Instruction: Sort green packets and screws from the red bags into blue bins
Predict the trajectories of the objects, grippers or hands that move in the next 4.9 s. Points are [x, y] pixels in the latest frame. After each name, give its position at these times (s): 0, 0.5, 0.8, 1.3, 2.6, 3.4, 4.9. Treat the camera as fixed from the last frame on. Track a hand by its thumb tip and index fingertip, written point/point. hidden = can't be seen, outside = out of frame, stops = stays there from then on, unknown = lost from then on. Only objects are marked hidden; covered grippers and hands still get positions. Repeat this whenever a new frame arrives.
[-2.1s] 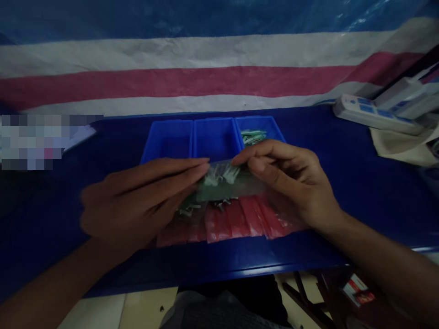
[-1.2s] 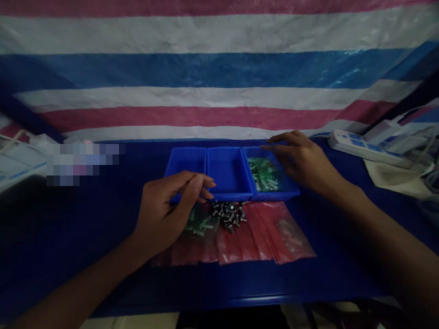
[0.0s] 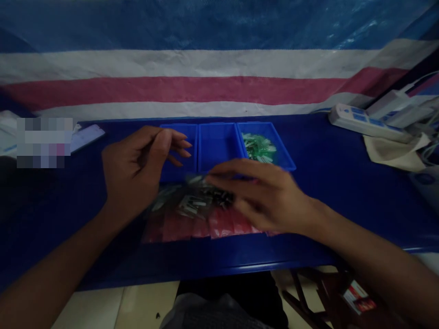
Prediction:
green packet of metal parts: [195, 199] [241, 156] [226, 179] [226, 174] [262, 144] hidden hidden
green packet of metal parts: hidden [204, 202] [204, 202] [204, 202] [189, 202] [216, 170] [258, 149]
left hand: [172, 133]/[190, 141] [203, 172]/[238, 138] unknown
right hand: [234, 191]/[208, 187] [247, 153]/[252, 150] [241, 164]/[232, 160] [243, 183]/[237, 187] [209, 237]/[208, 226] [232, 189]/[222, 159] [256, 144]/[251, 143]

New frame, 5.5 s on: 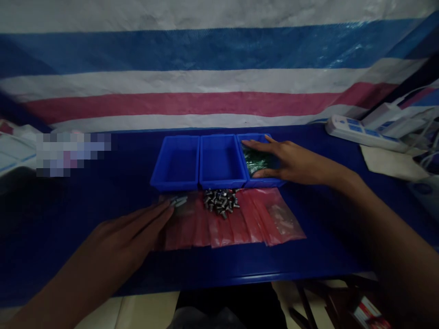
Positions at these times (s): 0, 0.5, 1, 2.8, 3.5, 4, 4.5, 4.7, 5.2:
green packet of metal parts: [257, 160] [264, 153] hidden hidden hidden hidden hidden hidden hidden
green packet of metal parts: [176, 204] [212, 199] [234, 184] [258, 158] [251, 154] [251, 154] hidden hidden hidden
green packet of metal parts: hidden hidden hidden hidden [235, 193] [219, 177] [254, 148] [255, 155] [255, 155]
left hand: [144, 233]/[182, 213] [202, 192]/[205, 182] [218, 186]/[239, 175] [204, 214]/[210, 209] [215, 180]/[206, 164] [210, 180]/[212, 182] [197, 169]/[202, 185] [198, 173]/[202, 188] [202, 184]/[208, 169]
right hand: [251, 175]/[237, 144] [234, 197]/[215, 175] [245, 167]/[238, 158] [254, 144]/[250, 143] [240, 182]/[244, 185] [232, 191]/[229, 179] [250, 132]/[251, 135] [248, 133]/[244, 136] [231, 206]/[223, 206]

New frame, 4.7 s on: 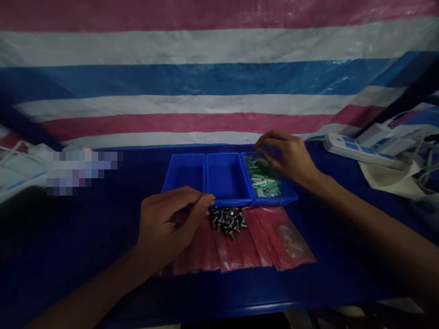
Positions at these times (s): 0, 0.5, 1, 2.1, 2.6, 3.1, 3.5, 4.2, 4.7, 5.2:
small dark screw: hidden hidden hidden [248, 212] [238, 189] [228, 169] stops
left hand: [212, 195]/[215, 210] [213, 203]/[217, 187] [214, 203]/[220, 195] [211, 205]/[218, 193] [211, 205]/[220, 195] [212, 203]/[220, 195] [211, 205]/[218, 194] [211, 205]/[219, 195] stops
right hand: [254, 153]/[250, 154] [242, 226]/[233, 227] [234, 227]/[231, 231] [246, 218]/[239, 208] [260, 191]/[244, 183] [241, 232]/[235, 231] [249, 216]/[245, 213] [253, 220]/[234, 200] [244, 232]/[236, 236] [247, 222]/[238, 226]

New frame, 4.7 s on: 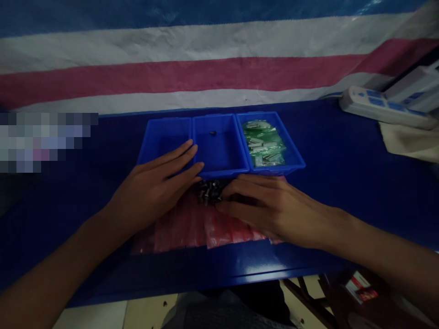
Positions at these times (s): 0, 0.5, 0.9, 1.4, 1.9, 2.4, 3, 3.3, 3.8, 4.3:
small dark screw: hidden hidden [235, 200] [244, 193] [200, 136] stops
small dark screw: hidden hidden hidden hidden hidden hidden [227, 184] [230, 194] [200, 145] [200, 145]
right hand: [230, 208]/[223, 212] [234, 198]/[223, 203] [228, 201]/[230, 203] [232, 188]/[246, 204] [230, 209]/[218, 212] [231, 202]/[220, 201] [239, 188]/[223, 192] [226, 199]/[223, 197] [234, 192]/[218, 189] [234, 192]/[225, 199]

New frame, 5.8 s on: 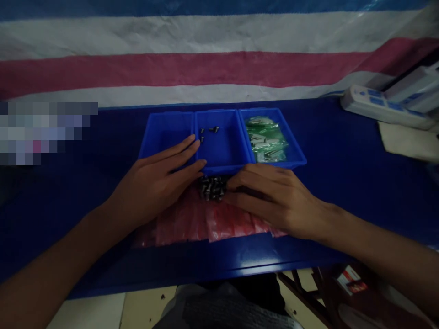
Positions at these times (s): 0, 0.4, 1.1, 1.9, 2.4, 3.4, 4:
small dark screw: hidden [233, 188] [218, 134] stops
small dark screw: hidden hidden hidden [235, 193] [225, 177] [205, 144] [205, 144]
right hand: [234, 198]/[231, 205] [236, 193]/[225, 192] [231, 198]/[218, 200] [231, 199]/[231, 194] [238, 209]/[236, 190] [240, 197]/[233, 200] [237, 192]/[236, 200]

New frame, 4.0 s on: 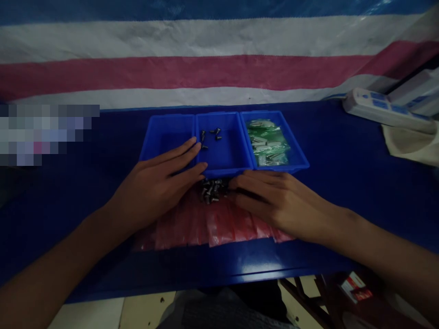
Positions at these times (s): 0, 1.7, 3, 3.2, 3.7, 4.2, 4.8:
small dark screw: hidden [235, 184] [228, 160] [226, 155] stops
right hand: [237, 196]/[237, 204] [248, 194]/[237, 198] [246, 174]/[232, 161] [251, 181]/[231, 162] [244, 196]/[242, 203] [242, 200]/[231, 203] [238, 214]/[243, 212]

